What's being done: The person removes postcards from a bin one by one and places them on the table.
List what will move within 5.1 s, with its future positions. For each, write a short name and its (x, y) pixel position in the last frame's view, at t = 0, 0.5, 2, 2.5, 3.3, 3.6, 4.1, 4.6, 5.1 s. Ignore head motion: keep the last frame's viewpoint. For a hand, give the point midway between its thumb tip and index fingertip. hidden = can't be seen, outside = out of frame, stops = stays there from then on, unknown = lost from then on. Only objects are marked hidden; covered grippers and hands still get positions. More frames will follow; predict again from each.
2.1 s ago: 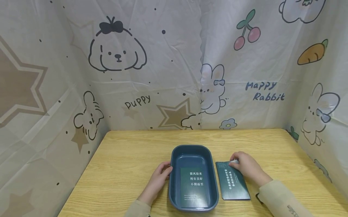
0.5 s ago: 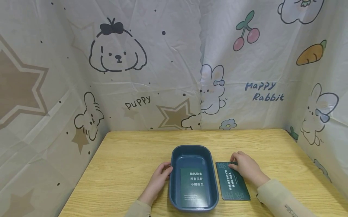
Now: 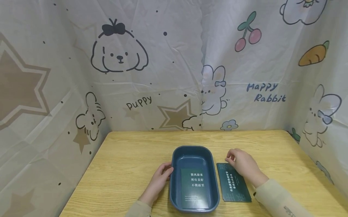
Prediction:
green postcard with three horizontal text lines: (195, 187) (195, 187) (194, 187) (194, 186) (194, 186) (194, 184) (199, 172) (214, 167) (230, 171)
right hand: (221, 157) (208, 155) (191, 176) (190, 174) (190, 166) (190, 162) (197, 150) (211, 146) (225, 150)

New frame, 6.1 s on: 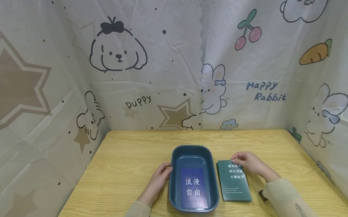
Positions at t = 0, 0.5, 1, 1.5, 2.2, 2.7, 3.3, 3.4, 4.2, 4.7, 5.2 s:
right hand: (226, 159) (225, 160) (226, 160) (227, 161) (227, 163) (227, 162) (217, 156) (213, 156) (190, 168) (190, 173) (192, 174)

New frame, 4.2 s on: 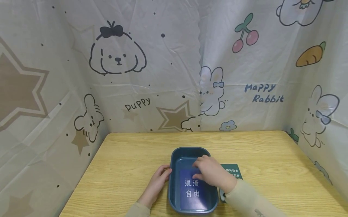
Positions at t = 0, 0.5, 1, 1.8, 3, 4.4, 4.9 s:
blue postcard with four large white characters: (193, 189) (193, 189) (193, 189) (193, 189) (193, 188) (193, 185) (203, 170)
right hand: (189, 169) (190, 174) (191, 175) (191, 175) (191, 174) (190, 162) (201, 149)

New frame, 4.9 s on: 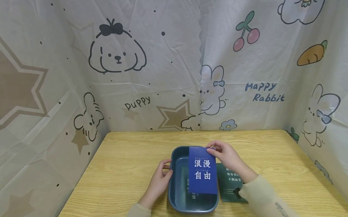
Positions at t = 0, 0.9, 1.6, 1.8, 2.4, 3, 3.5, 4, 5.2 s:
blue postcard with four large white characters: (203, 169) (232, 169) (236, 177) (237, 178) (235, 179) (235, 181) (234, 182) stops
right hand: (202, 148) (227, 146) (227, 156) (228, 157) (226, 158) (227, 159) (227, 161) stops

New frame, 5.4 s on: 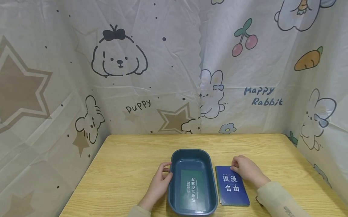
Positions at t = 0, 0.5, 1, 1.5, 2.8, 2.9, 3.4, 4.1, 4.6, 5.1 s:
green postcard with sideways white text: (192, 190) (192, 190) (192, 190) (192, 190) (193, 189) (193, 189) (193, 189) (193, 188) (194, 183) (204, 171)
right hand: (226, 165) (216, 160) (195, 166) (186, 176) (186, 178) (186, 178) (188, 173) (188, 167) (190, 161) (200, 150)

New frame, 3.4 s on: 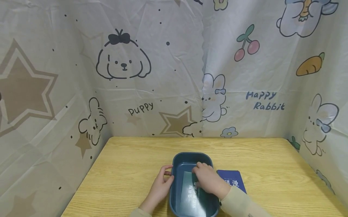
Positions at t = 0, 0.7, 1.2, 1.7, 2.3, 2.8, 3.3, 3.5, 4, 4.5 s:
green postcard with sideways white text: (194, 192) (195, 192) (195, 186) (206, 175) (226, 174) (237, 180) (235, 185) (235, 186) (234, 188) (234, 189)
right hand: (189, 176) (190, 170) (192, 164) (202, 153) (218, 152) (225, 158) (224, 164) (224, 165) (224, 167) (224, 169)

